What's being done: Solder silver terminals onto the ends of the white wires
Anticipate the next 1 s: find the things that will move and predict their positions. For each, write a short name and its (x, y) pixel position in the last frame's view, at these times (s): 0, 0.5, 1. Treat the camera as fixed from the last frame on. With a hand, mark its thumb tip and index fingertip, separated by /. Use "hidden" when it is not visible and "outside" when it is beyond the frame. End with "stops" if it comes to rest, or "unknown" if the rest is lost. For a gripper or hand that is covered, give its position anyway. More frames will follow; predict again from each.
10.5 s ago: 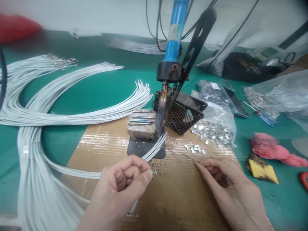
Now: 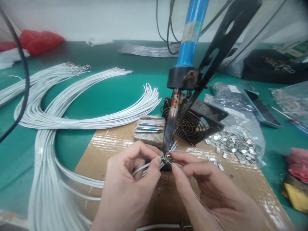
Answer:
right hand: (176, 166)/(176, 180) (176, 173)/(174, 176) (173, 169)/(174, 185)

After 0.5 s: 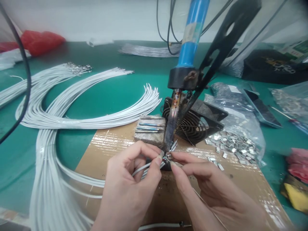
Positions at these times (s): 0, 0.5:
right hand: (176, 172)/(174, 175) (174, 168)/(175, 184)

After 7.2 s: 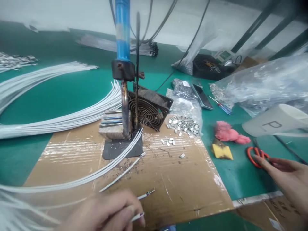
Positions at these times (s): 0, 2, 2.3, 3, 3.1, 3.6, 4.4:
white wire: hidden (105, 204) (106, 197) (111, 190) (119, 182) (120, 183) (109, 197)
thin solder wire: hidden hidden hidden (173, 194) (164, 196) (162, 195) (168, 194)

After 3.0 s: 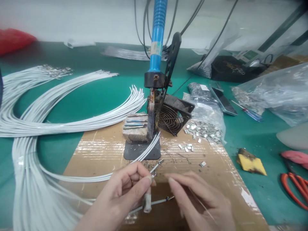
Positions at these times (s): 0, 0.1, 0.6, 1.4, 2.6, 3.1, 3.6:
white wire: (137, 188) (144, 182) (146, 183) (136, 194) (142, 185) (141, 185) (136, 181)
thin solder wire: (200, 202) (190, 203) (189, 201) (195, 201) hidden (184, 200) hidden
left hand: (158, 173)/(149, 191) (158, 172)/(148, 191) (162, 177)/(149, 192) (166, 191)/(149, 201) (150, 179)/(155, 195) unknown
right hand: (165, 178)/(158, 177) (161, 178)/(153, 177) (159, 180)/(153, 177) (160, 193)/(154, 195) unknown

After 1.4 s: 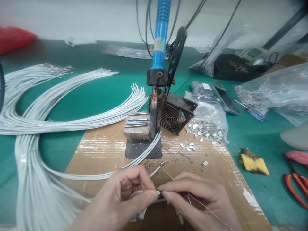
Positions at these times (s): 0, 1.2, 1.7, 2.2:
white wire: (138, 192) (144, 183) (143, 184) (138, 180)
thin solder wire: (197, 200) hidden (186, 199) hidden
left hand: (168, 190)/(151, 199) (152, 178)/(157, 193) unknown

